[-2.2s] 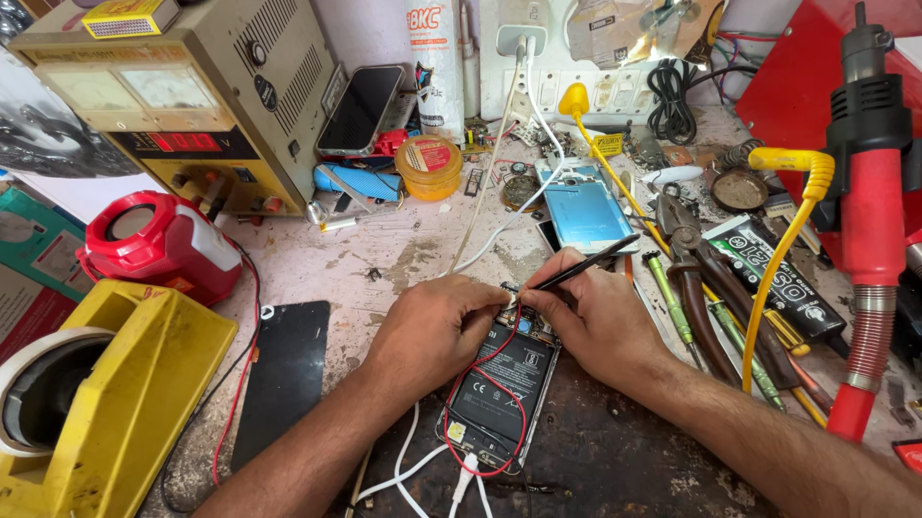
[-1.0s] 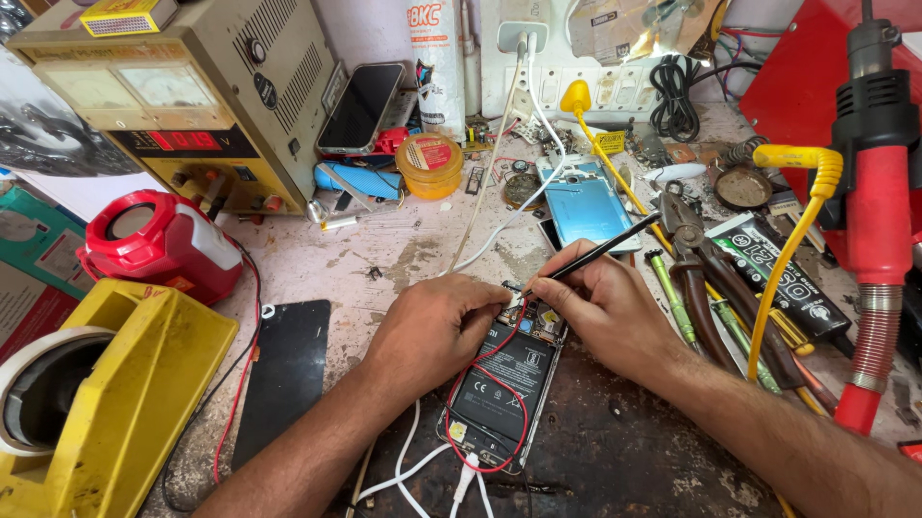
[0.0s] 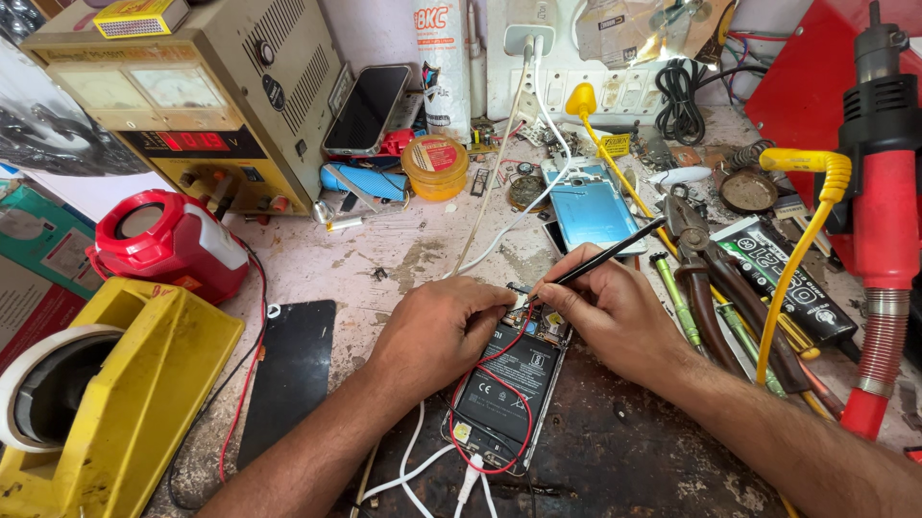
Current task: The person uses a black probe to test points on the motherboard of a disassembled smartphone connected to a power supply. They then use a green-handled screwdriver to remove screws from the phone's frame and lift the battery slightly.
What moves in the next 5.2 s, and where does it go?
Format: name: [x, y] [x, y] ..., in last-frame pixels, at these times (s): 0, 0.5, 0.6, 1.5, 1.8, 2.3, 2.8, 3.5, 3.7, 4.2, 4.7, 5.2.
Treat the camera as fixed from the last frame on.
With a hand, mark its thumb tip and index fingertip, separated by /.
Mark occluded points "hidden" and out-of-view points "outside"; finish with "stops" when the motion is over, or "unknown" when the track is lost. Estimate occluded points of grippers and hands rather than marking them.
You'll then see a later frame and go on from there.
thin black test lead: [215, 394] [214, 397] [215, 397] [432, 298] [430, 301] [432, 300] [434, 300] [434, 299] [438, 299] [362, 305] [372, 291] [376, 290]
left hand: [501, 314]/[510, 301] [495, 300]/[504, 280] [457, 268]/[448, 234] [252, 202]/[224, 198] [245, 206]/[213, 193] [248, 207]/[220, 203] [248, 208]/[219, 198] [249, 203]/[222, 195] [262, 196]/[246, 197] [496, 303]/[492, 293] [496, 292]/[497, 286] [498, 291]/[499, 290]
right hand: [544, 291]/[545, 294] [545, 289]/[547, 289] [545, 289]/[547, 288] [544, 289]/[548, 288] [543, 290]/[545, 292] [545, 290]/[547, 289] [546, 290]/[548, 290] [545, 289]/[547, 291] [546, 290]/[548, 292] [554, 300]/[558, 295] [555, 308]/[562, 307] [556, 314]/[568, 307]

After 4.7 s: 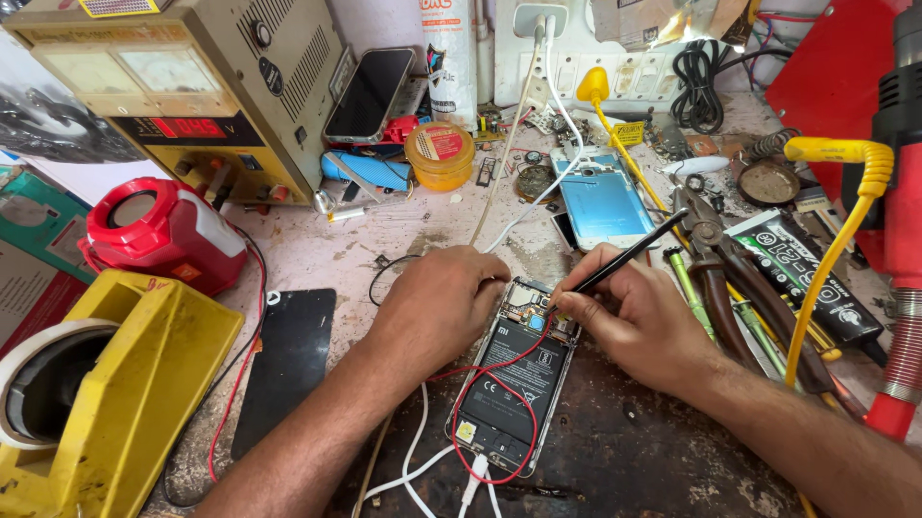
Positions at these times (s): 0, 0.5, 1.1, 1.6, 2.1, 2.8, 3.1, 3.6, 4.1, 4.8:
left hand: [501, 287]/[501, 280] [503, 286]/[504, 284] [495, 302]/[504, 300] stops

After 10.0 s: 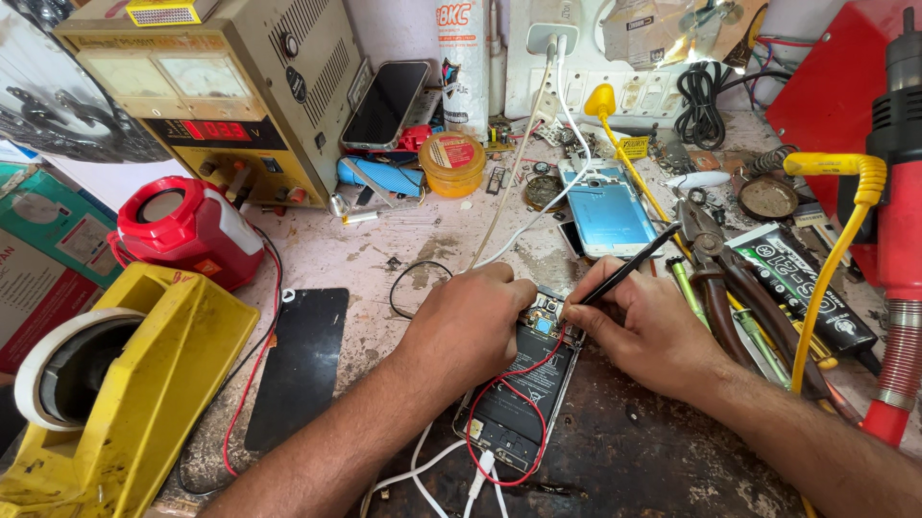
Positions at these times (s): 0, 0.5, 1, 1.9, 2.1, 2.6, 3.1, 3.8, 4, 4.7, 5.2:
black pen-like probe: [625, 269] [623, 274] [616, 286] [617, 288] [618, 288] [618, 285] [619, 283] [625, 272] [625, 272] [617, 284] [619, 283]

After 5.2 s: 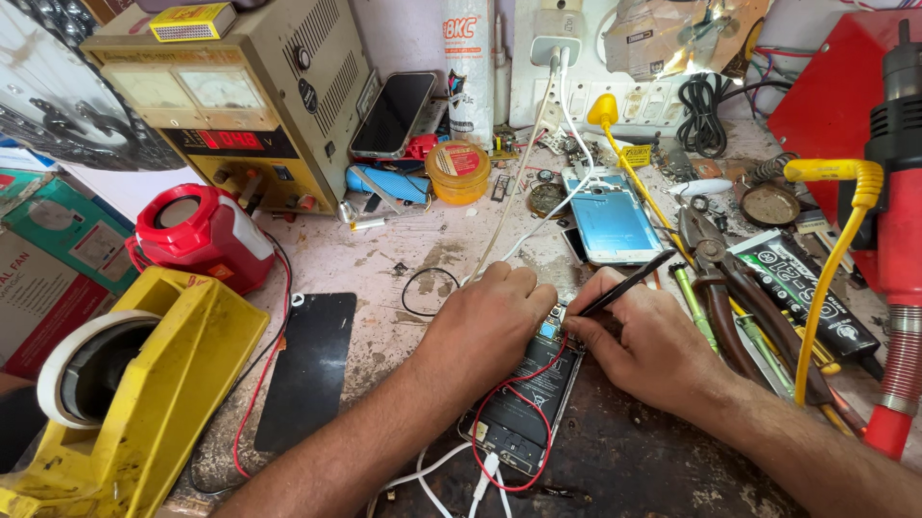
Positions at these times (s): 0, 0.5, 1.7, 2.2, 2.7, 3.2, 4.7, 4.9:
black pen-like probe: [622, 288] [621, 288] [621, 286] [633, 273] [625, 269] [621, 268] [631, 269] [629, 269]
thin black test lead: [403, 292] [403, 293] hidden [400, 292] [368, 256] [346, 279] [371, 303] [369, 306]

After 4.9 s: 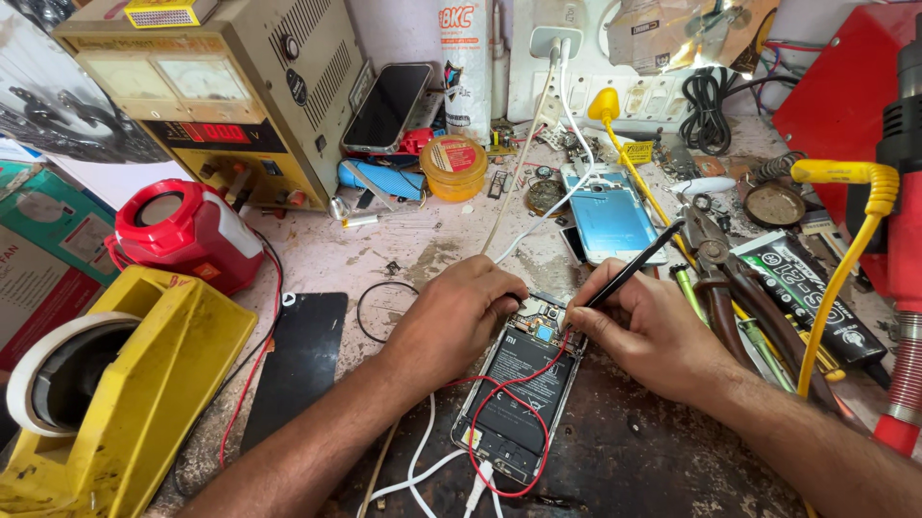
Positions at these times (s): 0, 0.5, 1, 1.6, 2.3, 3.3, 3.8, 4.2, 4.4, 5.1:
black pen-like probe: [628, 270] [622, 276] [620, 279] [618, 290] [625, 279] [628, 279] [626, 280] [627, 280] [626, 283] [610, 308]
left hand: [515, 306]/[520, 293] [507, 313]/[519, 306] [504, 314]/[519, 304] stops
right hand: [570, 318]/[578, 313] [565, 322]/[579, 315] [566, 323]/[578, 308] [566, 330]/[573, 313] [566, 325]/[577, 313] [568, 325]/[579, 313] [568, 325]/[578, 313] [568, 326]/[579, 314] [569, 326]/[577, 309] [561, 336]/[570, 321]

